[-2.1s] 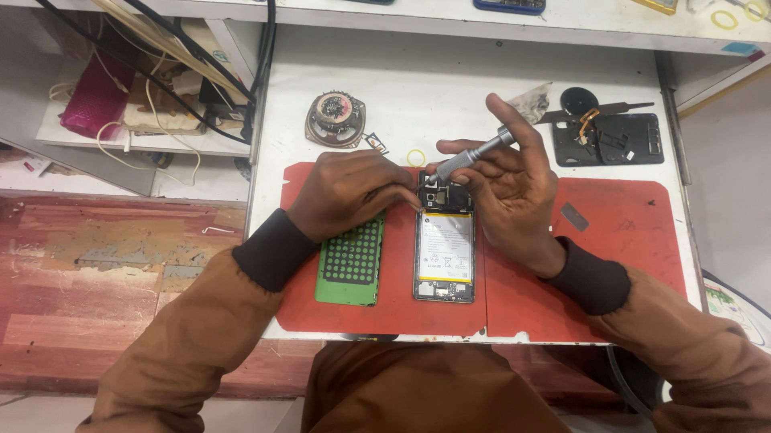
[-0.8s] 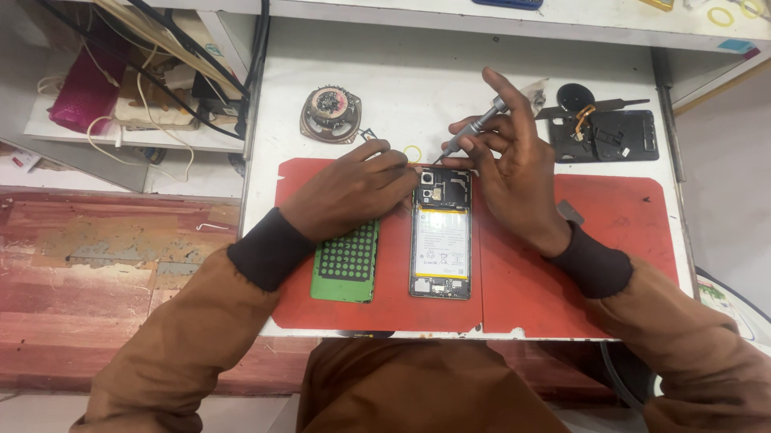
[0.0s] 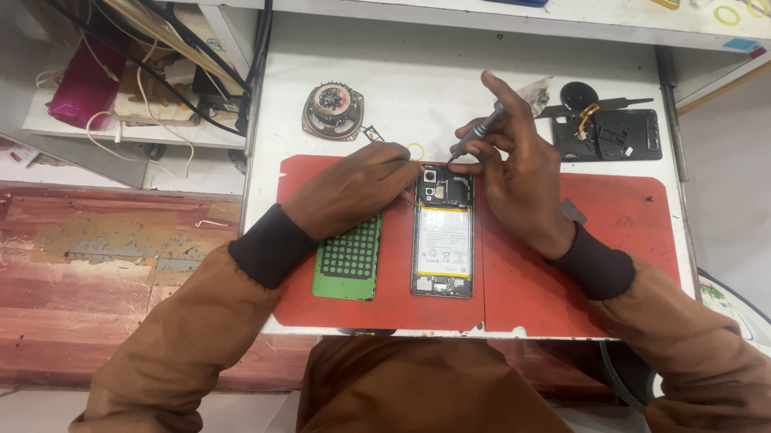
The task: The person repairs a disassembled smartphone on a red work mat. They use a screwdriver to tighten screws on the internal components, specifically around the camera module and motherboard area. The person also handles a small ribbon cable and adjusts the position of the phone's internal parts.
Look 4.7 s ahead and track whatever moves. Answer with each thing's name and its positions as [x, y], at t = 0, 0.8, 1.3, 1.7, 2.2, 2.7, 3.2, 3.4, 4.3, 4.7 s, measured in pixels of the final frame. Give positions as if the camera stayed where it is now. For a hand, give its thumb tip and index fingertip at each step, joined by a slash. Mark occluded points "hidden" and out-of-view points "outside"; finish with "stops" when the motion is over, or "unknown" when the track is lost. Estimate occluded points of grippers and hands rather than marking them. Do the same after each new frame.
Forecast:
silver precision screwdriver: [478, 130] [462, 148] [461, 142] [463, 144] [457, 145] [457, 146] [456, 148] [460, 143] [457, 148] [464, 136]
right hand: [473, 142]/[488, 78] [473, 158]/[452, 121] [472, 155]/[450, 106] [456, 163]/[450, 114] [472, 154]/[444, 116] [447, 162]/[443, 109] [466, 162]/[440, 124] [463, 154]/[449, 115] [467, 148]/[445, 116] [462, 148]/[463, 84]

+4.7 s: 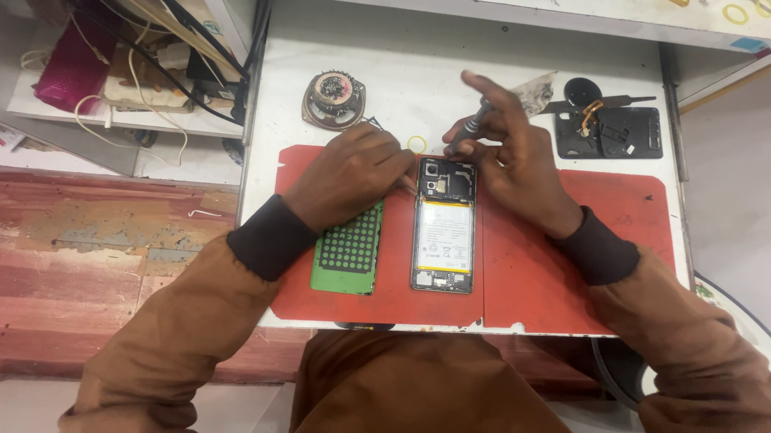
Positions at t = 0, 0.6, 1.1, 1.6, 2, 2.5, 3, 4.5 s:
silver precision screwdriver: [469, 127] [482, 148] [474, 162] [483, 155] [487, 150] [471, 125] stops
left hand: [409, 181]/[402, 164] [419, 185]/[418, 177] [423, 187]/[422, 177] [421, 186]/[419, 175] [421, 185]/[419, 174] [408, 185]/[403, 168] [407, 185]/[410, 170] [398, 186]/[414, 168]
right hand: [466, 139]/[470, 74] [472, 165]/[512, 98] [462, 176]/[499, 124] [471, 171]/[514, 112] [477, 163]/[529, 99] [461, 136]/[496, 78] [458, 140]/[493, 77] [455, 148]/[496, 78]

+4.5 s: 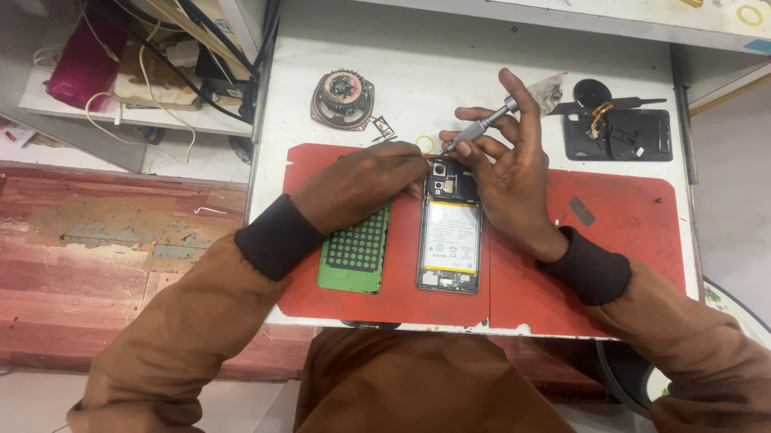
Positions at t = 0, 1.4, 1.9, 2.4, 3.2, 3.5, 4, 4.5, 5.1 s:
silver precision screwdriver: [477, 127] [480, 126] [476, 127] [450, 134] stops
left hand: [406, 184]/[422, 166] [403, 178]/[418, 162] [404, 178]/[421, 159] [407, 169]/[400, 160] [406, 180]/[421, 168] [409, 178]/[418, 167] [418, 173]/[400, 166] [419, 177]/[407, 164] [421, 179]/[404, 168]
right hand: [464, 146]/[508, 75] [465, 144]/[513, 73] [461, 144]/[504, 72] [464, 142]/[441, 101] [471, 143]/[442, 94] [464, 141]/[433, 99] [465, 142]/[440, 96] stops

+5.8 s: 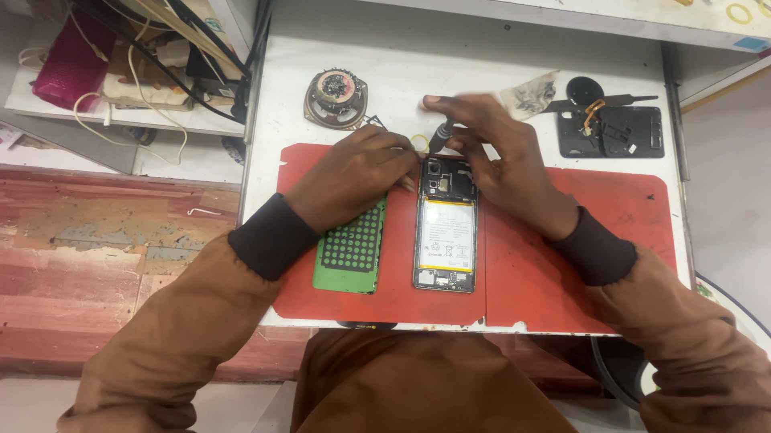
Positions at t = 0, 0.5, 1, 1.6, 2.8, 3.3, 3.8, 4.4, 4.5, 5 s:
silver precision screwdriver: [441, 136] [439, 135] [445, 136] [469, 138] [466, 135] [466, 134] [467, 135] [448, 151] [447, 152] [449, 146]
left hand: [405, 180]/[408, 167] [405, 179]/[408, 164] [414, 182]/[398, 164] [417, 182]/[403, 165] [404, 156]/[393, 152] [402, 158]/[392, 152] [407, 164]/[391, 154] stops
right hand: [460, 142]/[432, 101] [438, 145]/[427, 103] [437, 146]/[444, 95] [461, 151]/[497, 85] [465, 142]/[489, 79] [473, 143]/[484, 82] [473, 145]/[482, 85] [461, 156]/[448, 113] [445, 168]/[441, 114] [438, 165]/[436, 112]

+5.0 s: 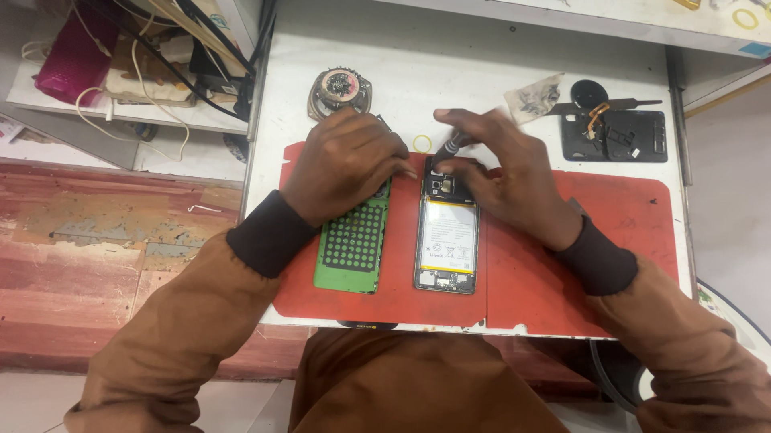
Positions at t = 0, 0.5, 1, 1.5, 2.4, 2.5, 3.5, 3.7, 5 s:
silver precision screwdriver: [452, 146] [443, 151] [438, 149] [441, 147] [437, 151] [440, 147] [440, 151] [443, 149] [455, 156]
left hand: [407, 166]/[394, 157] [403, 162]/[396, 158] [411, 166]/[397, 159] [412, 171]/[398, 157] [411, 179]/[397, 164] [411, 179]/[396, 164] [411, 179]/[398, 166] [413, 181]/[397, 165] [418, 190]/[406, 171]
right hand: [440, 165]/[439, 111] [446, 159]/[431, 114] [462, 157]/[429, 118] [451, 153]/[437, 111] [451, 156]/[426, 111] [436, 164]/[434, 111] [455, 156]/[432, 113] [444, 158]/[443, 104] [457, 162]/[477, 108]

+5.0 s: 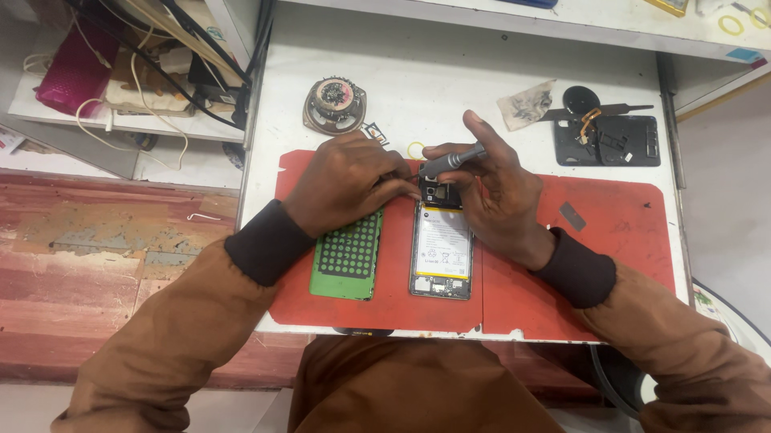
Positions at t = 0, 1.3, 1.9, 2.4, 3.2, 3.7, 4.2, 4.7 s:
silver precision screwdriver: [451, 161] [518, 141] stops
left hand: [415, 195]/[403, 176] [420, 210]/[423, 161] [405, 178]/[418, 160] [400, 172]/[416, 157] [401, 176]/[411, 158] [446, 202]/[468, 160] [455, 221]/[465, 170] [451, 213]/[465, 169]
right hand: [452, 167]/[471, 114] [521, 146]/[536, 90] [518, 132]/[538, 93] [509, 136]/[528, 96] [512, 138]/[536, 94] [508, 140]/[536, 96] [514, 136]/[545, 93] [511, 139]/[546, 92]

